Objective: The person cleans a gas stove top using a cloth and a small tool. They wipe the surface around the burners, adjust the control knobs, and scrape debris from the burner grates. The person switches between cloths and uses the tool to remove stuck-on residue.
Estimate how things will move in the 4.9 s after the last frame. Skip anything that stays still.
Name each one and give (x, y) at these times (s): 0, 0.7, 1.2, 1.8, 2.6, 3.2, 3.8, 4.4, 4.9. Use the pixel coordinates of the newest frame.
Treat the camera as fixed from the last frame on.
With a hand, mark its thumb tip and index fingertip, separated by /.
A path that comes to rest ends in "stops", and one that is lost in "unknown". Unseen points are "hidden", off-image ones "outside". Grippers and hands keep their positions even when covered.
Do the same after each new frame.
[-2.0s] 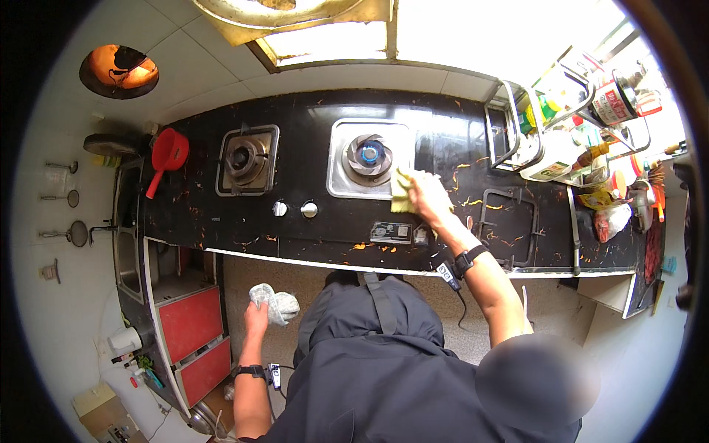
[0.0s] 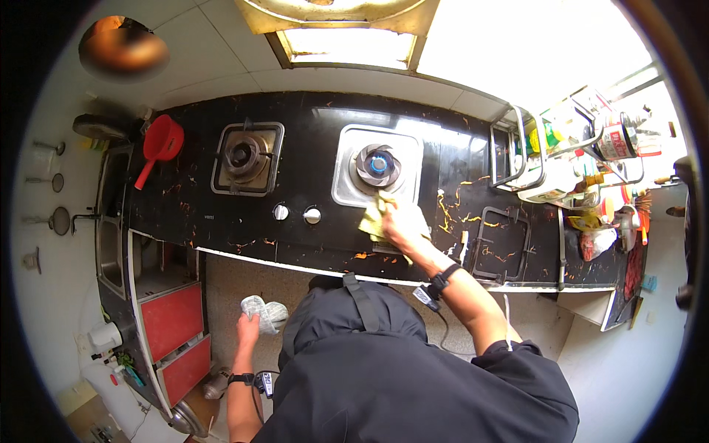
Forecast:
yellow cloth: (374, 219) (411, 210) (416, 208) (378, 218) (419, 221) stops
grey cloth: (265, 313) (259, 307) (261, 294) (262, 297) (255, 235) (253, 225) stops
left hand: (257, 314)/(251, 314) (252, 308)/(246, 308) (253, 298)/(247, 296) (255, 300)/(249, 297) (247, 231)/(231, 223) (318, 210)/(310, 225) (313, 210)/(305, 211) (312, 213)/(312, 215) (308, 214)/(310, 214)
right hand: (388, 208)/(383, 209) (372, 214)/(382, 202) (391, 214)/(392, 195) (356, 221)/(351, 201) (400, 215)/(397, 206) stops

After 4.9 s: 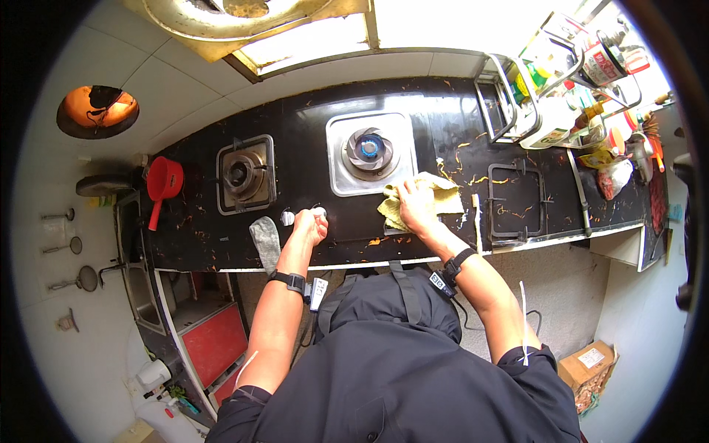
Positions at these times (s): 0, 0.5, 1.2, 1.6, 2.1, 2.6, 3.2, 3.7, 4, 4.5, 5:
left hand: (316, 214)/(318, 213) (319, 211)/(318, 212) (315, 208)/(315, 215) (315, 208)/(313, 215) (313, 209)/(312, 217) (311, 218)/(301, 217) (303, 211)/(295, 219) (292, 215)/(299, 220) (293, 217)/(299, 221) (298, 218)/(303, 221) (308, 210)/(313, 219)

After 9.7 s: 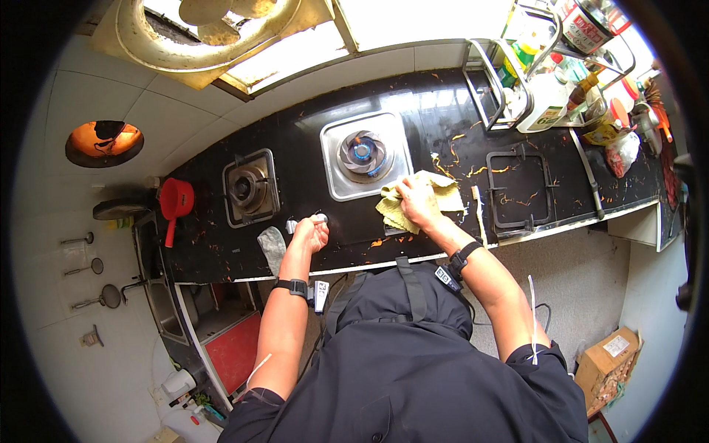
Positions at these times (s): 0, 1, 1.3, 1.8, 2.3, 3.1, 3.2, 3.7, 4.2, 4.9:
right hand: (406, 196)/(399, 187) (415, 192)/(413, 177) (414, 189)/(410, 181) stops

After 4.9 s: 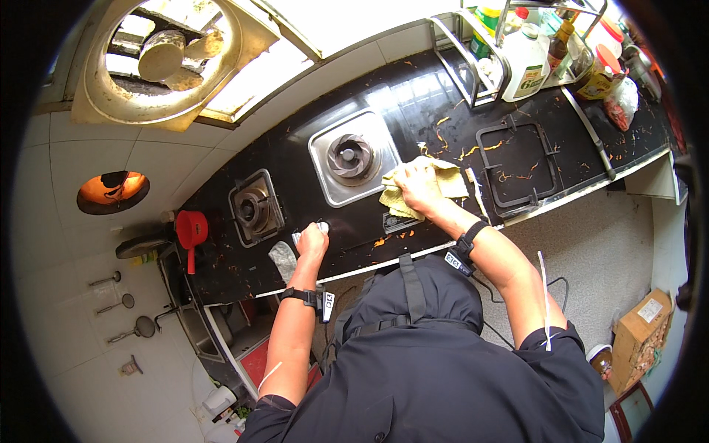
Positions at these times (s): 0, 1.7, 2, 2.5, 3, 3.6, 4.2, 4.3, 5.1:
yellow cloth: (425, 186) (427, 186) (427, 185) (427, 186) (427, 185) (427, 186) (427, 186) (427, 185) (402, 195)
left hand: (325, 231)/(317, 232) (317, 227)/(323, 227) (318, 226)/(323, 228) (318, 227)/(322, 228) (315, 225)/(323, 228) (321, 222)/(323, 230) (324, 228)/(323, 234) (323, 228)/(319, 232) (328, 258)/(321, 256)
right hand: (403, 184)/(400, 177) (405, 184)/(400, 177) (404, 184)/(401, 178) (406, 185)/(399, 177) (403, 184)/(400, 178) (404, 184)/(400, 177) (404, 184)/(398, 178) (404, 184)/(400, 177) (391, 191)/(386, 183)

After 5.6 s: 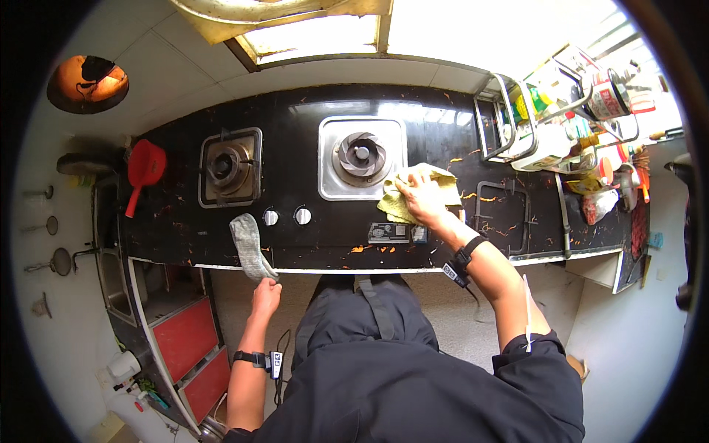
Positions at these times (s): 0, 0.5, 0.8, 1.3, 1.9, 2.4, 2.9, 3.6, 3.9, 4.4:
yellow cloth: (420, 192) (425, 177) (417, 132) (387, 217) (417, 220) (425, 195) (420, 173) (410, 173) (401, 210) (418, 203)
left hand: (279, 285)/(273, 283) (274, 303)/(270, 303) (275, 313)/(272, 314) (281, 302)/(280, 305) (280, 308)/(280, 310) (281, 309)/(280, 310) (281, 339)/(281, 340) (281, 341)/(282, 340) (289, 328)/(288, 328) (279, 318)/(279, 319)
right hand: (406, 190)/(396, 178) (406, 175)/(402, 166) (403, 132)/(389, 125) (399, 203)/(399, 197) (419, 197)/(411, 192) (402, 187)/(401, 178) (405, 159)/(404, 150) (402, 149)/(402, 143) (398, 191)/(397, 187) (388, 197)/(385, 189)

